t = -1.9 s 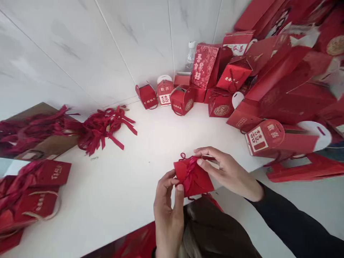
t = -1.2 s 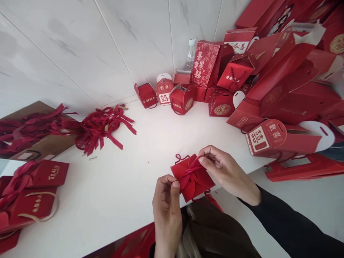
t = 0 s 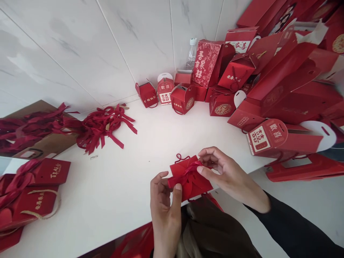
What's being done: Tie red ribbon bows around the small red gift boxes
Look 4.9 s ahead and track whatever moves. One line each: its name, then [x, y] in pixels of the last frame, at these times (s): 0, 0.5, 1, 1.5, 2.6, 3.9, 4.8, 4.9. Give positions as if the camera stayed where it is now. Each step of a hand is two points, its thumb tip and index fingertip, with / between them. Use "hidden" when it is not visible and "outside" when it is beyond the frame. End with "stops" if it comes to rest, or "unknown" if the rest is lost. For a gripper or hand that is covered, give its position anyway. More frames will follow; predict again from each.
left hand: [179, 181]/[168, 173] [176, 186]/[168, 176] [194, 187]/[184, 178] [182, 187]/[184, 189] [184, 196]/[189, 201] [191, 192]/[197, 187] stops
right hand: [198, 165]/[198, 159] [204, 158]/[204, 157] [193, 162]/[188, 152] [194, 155]/[195, 160] [202, 160]/[204, 166] [188, 154]/[186, 159] [185, 164]/[189, 167] [186, 165]/[191, 167]

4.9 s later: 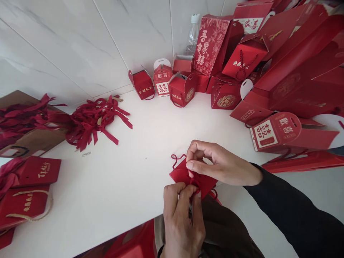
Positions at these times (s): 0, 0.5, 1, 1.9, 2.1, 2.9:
left hand: [191, 195]/[197, 190] [188, 197]/[195, 194] [189, 199]/[183, 192] [185, 201]/[189, 208] [183, 203]/[187, 212] [191, 192]/[195, 189]
right hand: [186, 165]/[192, 167] [187, 161]/[192, 164] [202, 164]/[192, 142] [204, 154]/[204, 157] [205, 153]/[205, 154] [185, 168]/[184, 169]

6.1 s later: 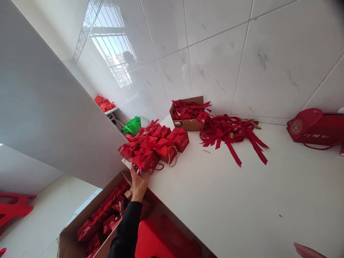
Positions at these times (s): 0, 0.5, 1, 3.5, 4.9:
small red gift box with cord handles: [146, 162] [151, 152] stops
red ribbon bow: [143, 156] [148, 144] stops
left hand: [150, 169]/[133, 160] [141, 164]/[128, 158] unknown

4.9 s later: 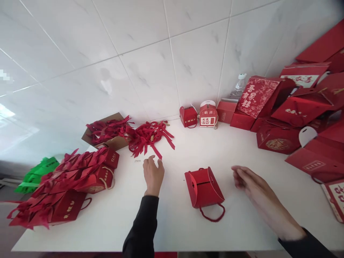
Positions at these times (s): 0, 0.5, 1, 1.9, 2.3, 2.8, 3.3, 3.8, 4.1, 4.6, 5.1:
red satin ribbon: [155, 150] [151, 150] [202, 202] [258, 198] [242, 194] [240, 192] [268, 184] [263, 186] [260, 187] [182, 184] [185, 183]
left hand: [158, 160]/[156, 156] [153, 154]/[155, 157] [197, 212]/[175, 213] [237, 204]/[230, 217] [204, 184]/[207, 180] [204, 182]/[208, 176] [203, 177]/[204, 180] [193, 186]/[182, 175] [193, 186]/[183, 177] [165, 183]/[166, 189] unknown

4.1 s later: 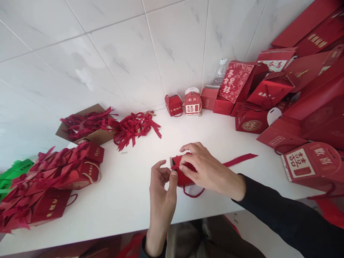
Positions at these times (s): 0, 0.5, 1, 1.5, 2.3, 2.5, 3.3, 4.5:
small red gift box with gold emblem: [184, 172] [187, 170] [189, 170] [189, 170] [194, 175] [192, 173] [193, 173] [193, 156]
red satin ribbon: [231, 163] [165, 170] [168, 168] [171, 165] [169, 141] [165, 147] [178, 153] [187, 151]
left hand: [175, 169]/[167, 163] [148, 170]/[150, 175] unknown
right hand: [182, 164]/[183, 171] [190, 170]/[183, 152] [215, 166]/[215, 179] [212, 152]/[211, 157] [174, 151]/[174, 153] [181, 152]/[172, 146] [186, 158]/[185, 160] [221, 142]/[220, 146]

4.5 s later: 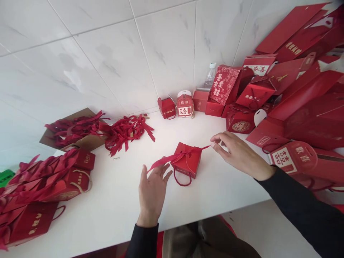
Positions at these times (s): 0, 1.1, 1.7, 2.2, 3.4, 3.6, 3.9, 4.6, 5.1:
small red gift box with gold emblem: [187, 160] [191, 171] [190, 174] [194, 181] stops
red satin ribbon: [180, 155] [189, 165] [185, 161] [185, 159] [185, 162] [183, 162] [186, 167] [186, 165] [187, 164]
left hand: [150, 163]/[166, 160] [177, 169]/[182, 172] [180, 165]/[187, 167] [192, 166]/[191, 173] [184, 165]/[186, 164] [185, 166]/[180, 154] [175, 166]/[173, 158] [188, 168]/[191, 164] [181, 159]/[183, 168]
right hand: [212, 145]/[212, 148] [204, 153]/[206, 160] [199, 151]/[200, 142] [191, 158]/[182, 146] [190, 164]/[185, 163] [190, 160]/[187, 163] [201, 160]/[196, 159] [192, 161]/[189, 163] [202, 168]/[202, 173]

